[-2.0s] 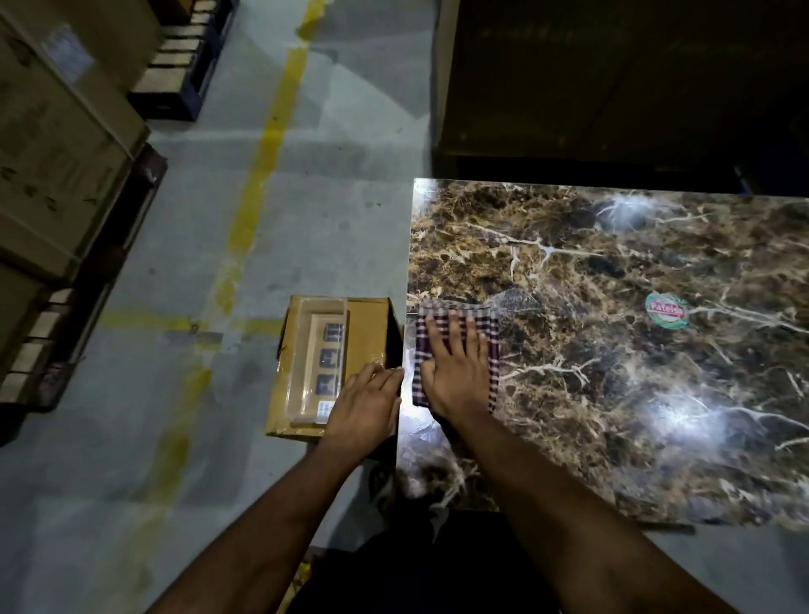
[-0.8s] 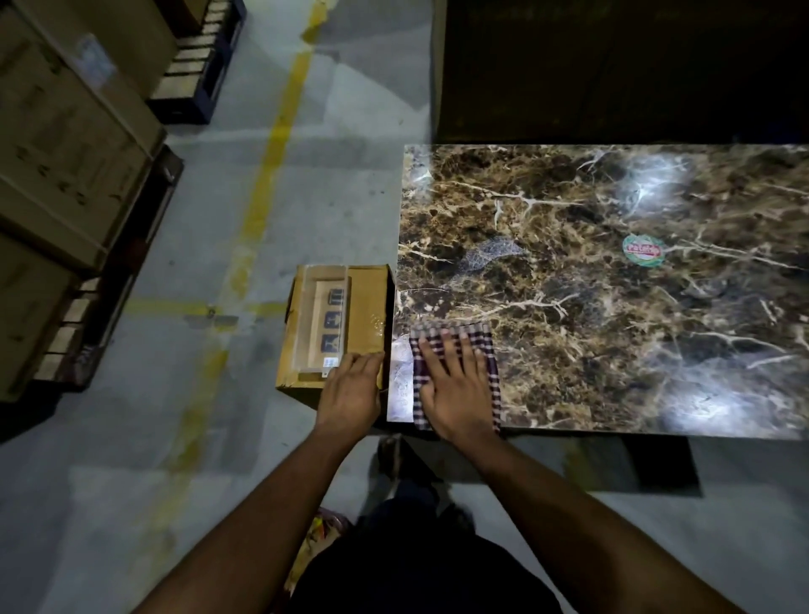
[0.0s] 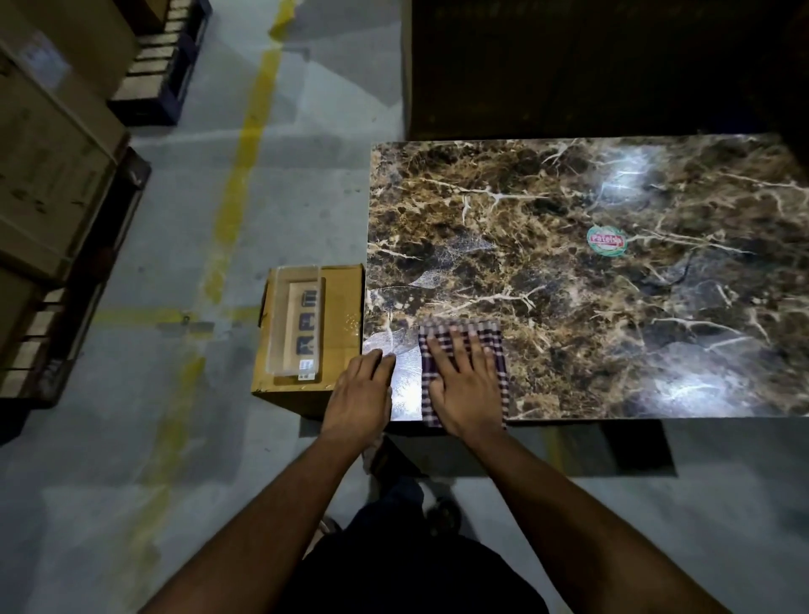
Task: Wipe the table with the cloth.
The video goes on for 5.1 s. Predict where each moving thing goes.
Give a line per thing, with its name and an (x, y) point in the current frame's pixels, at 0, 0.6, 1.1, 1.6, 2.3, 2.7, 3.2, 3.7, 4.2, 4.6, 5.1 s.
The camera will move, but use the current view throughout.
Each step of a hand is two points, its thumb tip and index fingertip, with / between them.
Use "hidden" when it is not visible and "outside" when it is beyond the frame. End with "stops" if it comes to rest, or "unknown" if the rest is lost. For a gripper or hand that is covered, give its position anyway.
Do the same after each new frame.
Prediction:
purple and white checkered cloth: (464, 372) (459, 350) (461, 290) (452, 248) (454, 190) (451, 167) (474, 164) (503, 182) (518, 203) (531, 246) (526, 273)
left hand: (386, 390)/(389, 356) (391, 349)/(399, 331) (400, 312)/(405, 288) (407, 275)/(401, 250) (414, 229)/(407, 208) (419, 215)/(414, 193) (434, 204)/(430, 181) (454, 210)/(452, 190) (457, 234)/(456, 213) (453, 265)/(454, 240) (446, 296)/(455, 270)
right hand: (439, 377)/(438, 333) (435, 358)/(431, 314) (437, 295)/(438, 259) (429, 252)/(431, 218) (432, 192)/(433, 162) (431, 168)/(431, 141) (453, 169)/(452, 138) (482, 187)/(478, 155) (495, 209)/(490, 181) (507, 249)/(502, 215) (502, 274)/(504, 239)

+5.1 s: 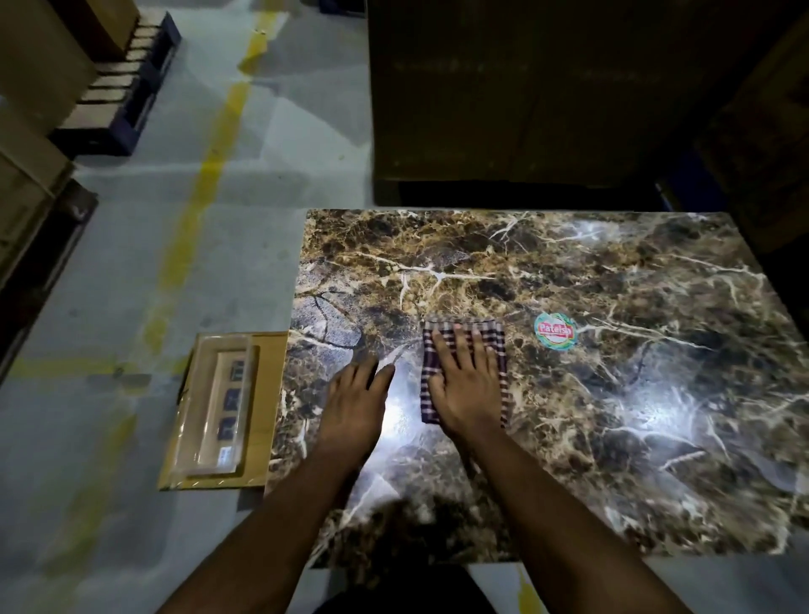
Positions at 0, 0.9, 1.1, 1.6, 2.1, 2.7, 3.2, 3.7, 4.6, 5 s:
purple and white checkered cloth: (465, 372) (461, 471) (481, 490) (497, 486) (509, 456) (534, 399) (526, 335) (514, 291) (529, 240) (548, 248)
left hand: (375, 397)/(387, 366) (377, 462)/(403, 421) (396, 477)/(402, 437) (409, 499)/(411, 458) (438, 460)/(439, 432) (464, 410)/(453, 370) (469, 357)/(455, 326) (471, 310)/(458, 281) (488, 273)/(478, 251) (494, 278)/(481, 257)
right hand: (439, 373)/(442, 331) (432, 475)/(432, 420) (452, 492)/(450, 435) (465, 485)/(469, 430) (478, 456)/(482, 405) (507, 403)/(507, 357) (498, 335)/(500, 297) (489, 296)/(487, 259) (508, 244)/(504, 213) (529, 254)/(521, 223)

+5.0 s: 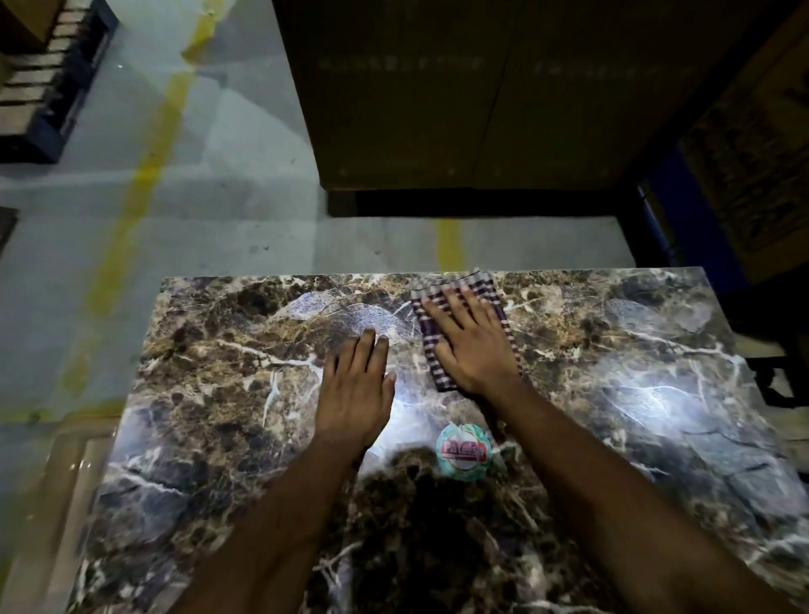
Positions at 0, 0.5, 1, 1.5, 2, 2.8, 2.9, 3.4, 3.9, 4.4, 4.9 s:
purple and white checkered cloth: (464, 330) (490, 384) (503, 464) (501, 567) outside outside outside outside (597, 580) (569, 507) (569, 438)
left hand: (390, 375)/(379, 342) (409, 426)/(400, 384) (413, 515)/(403, 465) (412, 597)/(406, 538) outside/(414, 588) outside outside outside (510, 585)/(500, 545) (509, 505)/(493, 456) (504, 437)/(486, 393)
right hand: (439, 339)/(431, 296) (462, 391)/(457, 343) (468, 466)/(470, 409) (468, 579)/(469, 506) outside/(484, 596) outside outside outside/(577, 575) (560, 586)/(563, 511) (537, 520)/(532, 454) (542, 449)/(529, 389)

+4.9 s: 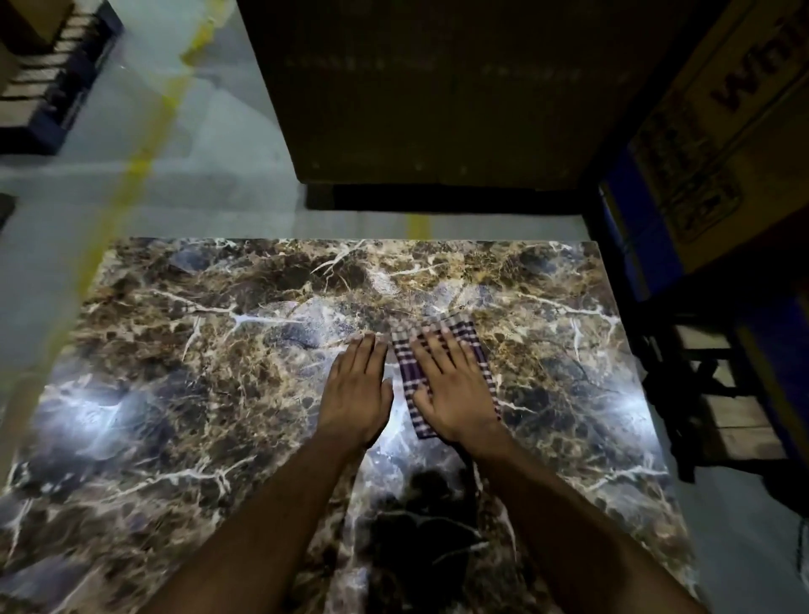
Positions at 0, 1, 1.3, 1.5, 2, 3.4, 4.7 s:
purple and white checkered cloth: (445, 377) (469, 264) (498, 275) (484, 289) (506, 329) (551, 445) (595, 584)
left hand: (388, 375)/(380, 339) (407, 321)/(404, 296) (415, 329)/(423, 302) (424, 333)/(431, 308) (434, 359)/(446, 326) (453, 478)/(452, 434) (494, 587)/(485, 544)
right hand: (417, 384)/(418, 337) (443, 264)/(448, 234) (474, 279)/(474, 246) (460, 292)/(462, 258) (483, 336)/(481, 297) (521, 445)/(528, 395) (563, 584)/(565, 514)

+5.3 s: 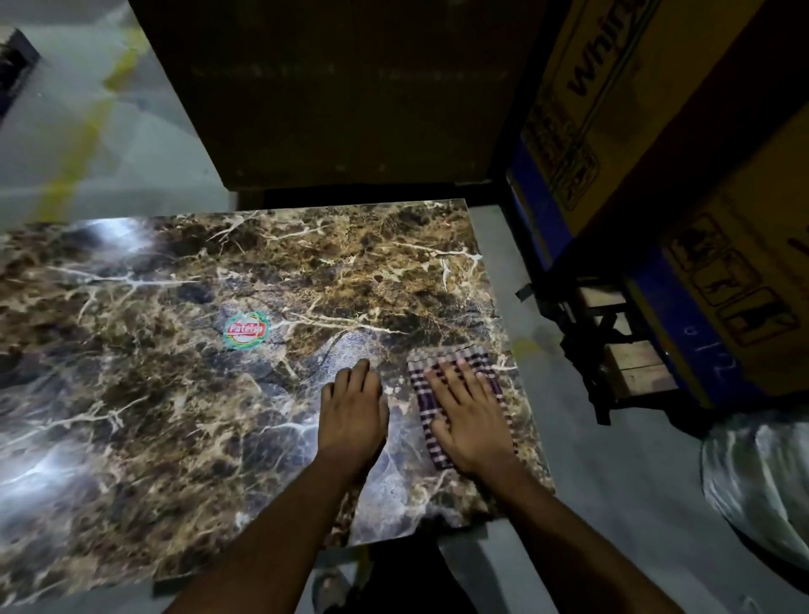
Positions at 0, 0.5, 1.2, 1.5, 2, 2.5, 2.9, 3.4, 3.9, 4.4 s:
purple and white checkered cloth: (461, 406) (459, 328) (432, 276) (430, 245) (422, 224) (442, 235) (451, 264) (483, 323) (504, 375) (501, 437)
left hand: (383, 395)/(373, 384) (384, 356)/(376, 333) (391, 304)/(384, 296) (394, 284)/(385, 274) (386, 269)/(384, 257) (400, 273)/(403, 248) (400, 296)/(403, 271) (414, 354)/(411, 326) (415, 411)/(410, 376) (425, 464)/(420, 419)
right hand: (438, 412)/(434, 367) (435, 332)/(434, 297) (412, 283)/(406, 254) (406, 246)/(409, 221) (401, 226)/(400, 205) (425, 242)/(421, 215) (431, 267)/(429, 240) (461, 329)/(458, 296) (481, 382)/(482, 343) (474, 444)/(472, 395)

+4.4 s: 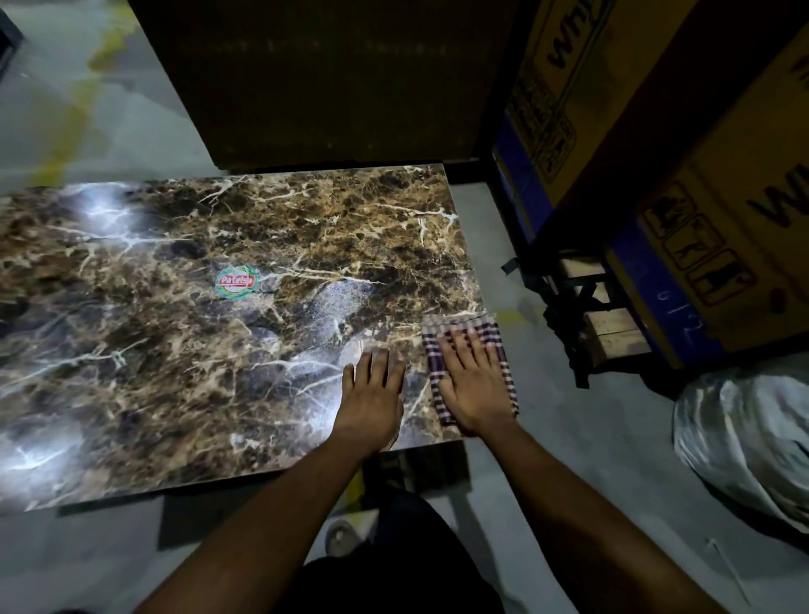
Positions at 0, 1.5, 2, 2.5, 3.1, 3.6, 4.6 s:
purple and white checkered cloth: (469, 370) (220, 419) outside outside outside (93, 203) (391, 193)
left hand: (401, 393)/(396, 356) (142, 451)/(148, 419) outside outside outside (50, 239)/(45, 216) (323, 222)/(326, 200)
right hand: (445, 376)/(444, 335) (188, 442)/(192, 393) outside outside outside (60, 211)/(57, 182) (369, 194)/(375, 173)

